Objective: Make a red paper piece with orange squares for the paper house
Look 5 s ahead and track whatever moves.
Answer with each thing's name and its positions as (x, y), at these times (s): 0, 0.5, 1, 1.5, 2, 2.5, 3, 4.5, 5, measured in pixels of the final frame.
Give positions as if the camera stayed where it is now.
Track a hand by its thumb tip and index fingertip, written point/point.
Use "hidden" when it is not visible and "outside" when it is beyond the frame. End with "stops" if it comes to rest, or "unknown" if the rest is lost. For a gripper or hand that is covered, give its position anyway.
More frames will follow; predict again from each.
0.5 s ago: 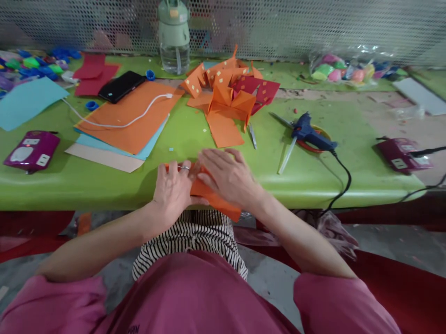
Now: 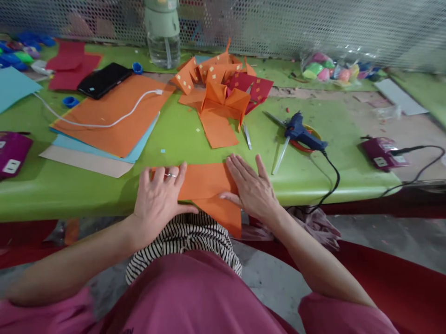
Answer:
folded orange paper sheet: (208, 186) (204, 185) (208, 188) (221, 201) (197, 142) (217, 167) outside (183, 157) (184, 157)
metal tweezers: (247, 135) (247, 135) (247, 135) (247, 135) (247, 135) (247, 135) (247, 135) (219, 195) (214, 198)
left hand: (197, 201)/(183, 164) (174, 180)/(162, 158) (183, 178)/(180, 172) (155, 183)/(156, 185) (180, 145)/(193, 141) (206, 178)/(187, 191) (141, 186)/(153, 180) (184, 203)/(194, 165) (192, 196)/(194, 164)
right hand: (215, 190)/(222, 157) (221, 176)/(220, 159) (214, 175)/(219, 171) (248, 185)/(245, 187) (230, 140)/(235, 146) (228, 100)/(229, 125) unknown

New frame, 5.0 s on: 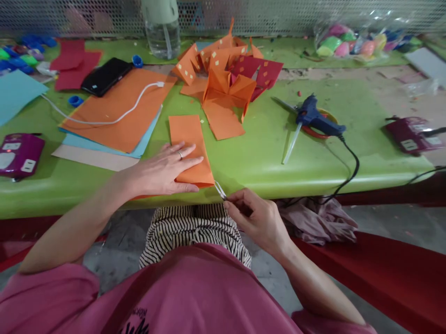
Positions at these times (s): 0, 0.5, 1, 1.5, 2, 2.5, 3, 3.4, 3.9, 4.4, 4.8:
folded orange paper sheet: (190, 150) (188, 158) (187, 157) (185, 158) (183, 158) (184, 158) (186, 160) (191, 172) stops
metal tweezers: (221, 191) (219, 186) (221, 183) (213, 173) (217, 175) (214, 172) (216, 169) (211, 167) (212, 164) (205, 156) (208, 154)
left hand: (198, 189)/(200, 157) (209, 205)/(202, 162) (204, 197)/(205, 166) (194, 196)/(209, 181) (195, 196)/(208, 182) (198, 198)/(209, 181) (203, 202)/(208, 178) (187, 180)/(189, 156) stops
right hand: (227, 202)/(228, 204) (221, 193)/(224, 188) (230, 190)/(231, 193) (226, 184)/(221, 178) (228, 182)/(230, 184) (228, 178)/(230, 182) (227, 175)/(231, 177) (224, 173)/(227, 174) (221, 167)/(224, 170) (216, 162)/(220, 164) (215, 158)/(218, 161)

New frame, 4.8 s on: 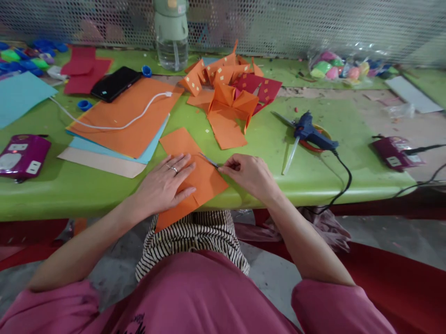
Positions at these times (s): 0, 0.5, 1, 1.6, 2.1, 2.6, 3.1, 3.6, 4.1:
folded orange paper sheet: (195, 180) (194, 180) (195, 178) (195, 178) (193, 177) (191, 176) stops
metal tweezers: (210, 161) (205, 156) (196, 151) (201, 146) (198, 142) (186, 135) (187, 132) (186, 129) (202, 128)
left hand: (193, 187)/(192, 164) (193, 186)/(192, 164) (194, 186)/(194, 164) (193, 186)/(193, 163) (192, 185)/(186, 153) stops
right hand: (218, 166)/(221, 169) (217, 164)/(220, 162) (207, 153)/(205, 153) (209, 149)/(211, 152) (204, 144)/(206, 148) (198, 139)/(202, 143) (197, 136)/(201, 139) (198, 134)/(201, 137) (202, 167)/(208, 152)

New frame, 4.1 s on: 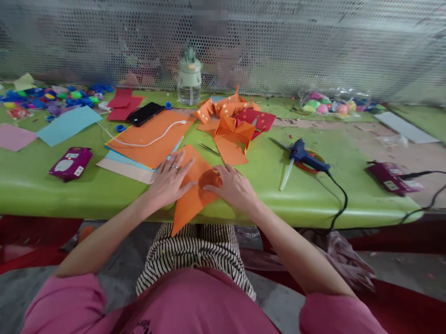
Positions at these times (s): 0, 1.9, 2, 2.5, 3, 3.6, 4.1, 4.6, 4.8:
folded orange paper sheet: (195, 186) (203, 173) (202, 171) (210, 189) (209, 180) (209, 178) (205, 177) stops
orange paper strip: hidden (191, 99) (186, 115) (180, 118) stops
left hand: (196, 184)/(193, 160) (205, 195)/(206, 184) (208, 191)/(205, 183) (189, 194)/(202, 180) (208, 197)/(205, 192) (203, 191)/(200, 193) (178, 186)/(174, 188) (169, 185)/(179, 175) (179, 192)/(201, 190)
right hand: (208, 181)/(214, 168) (206, 110)/(208, 104) (206, 124)/(206, 117) (221, 213)/(211, 200) (233, 203)/(229, 192) (222, 190)/(225, 194) stops

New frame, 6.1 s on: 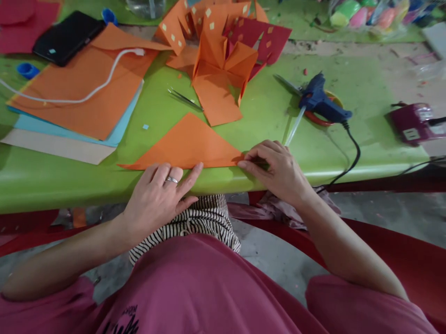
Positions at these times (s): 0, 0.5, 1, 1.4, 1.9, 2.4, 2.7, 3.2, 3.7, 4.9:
left hand: (193, 194)/(200, 163) (195, 198)/(199, 164) (195, 198)/(198, 162) (196, 196)/(199, 162) (191, 186)/(187, 156) (140, 160)/(140, 166) (141, 161)/(137, 165) (129, 168)/(126, 170) (142, 184)/(151, 160) (178, 207)/(148, 166)
right hand: (240, 161)/(246, 164) (238, 160)/(247, 164) (260, 153)/(262, 144) (205, 191)/(206, 167) (197, 184)/(201, 158) stops

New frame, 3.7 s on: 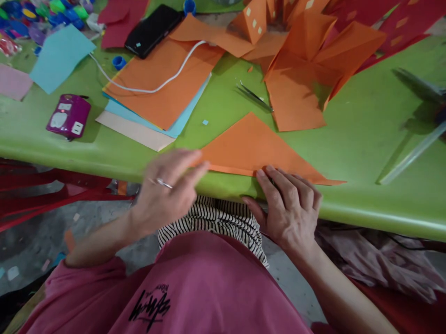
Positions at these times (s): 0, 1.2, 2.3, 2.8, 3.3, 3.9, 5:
folded orange paper sheet: (251, 150) (251, 150) (250, 153) (246, 155) (244, 154) (245, 155) (240, 154)
left hand: (193, 182)/(209, 161) (219, 212)/(201, 166) (252, 217)/(262, 174) (242, 180)/(242, 174) (241, 175)/(231, 176) (190, 167)/(187, 165) (165, 163)/(176, 150)
right hand: (245, 196)/(260, 168) (243, 195)/(259, 168) (319, 197)/(328, 172) (313, 192)/(315, 192) (303, 187)/(316, 195) (303, 186)/(318, 188) (305, 184)/(321, 184)

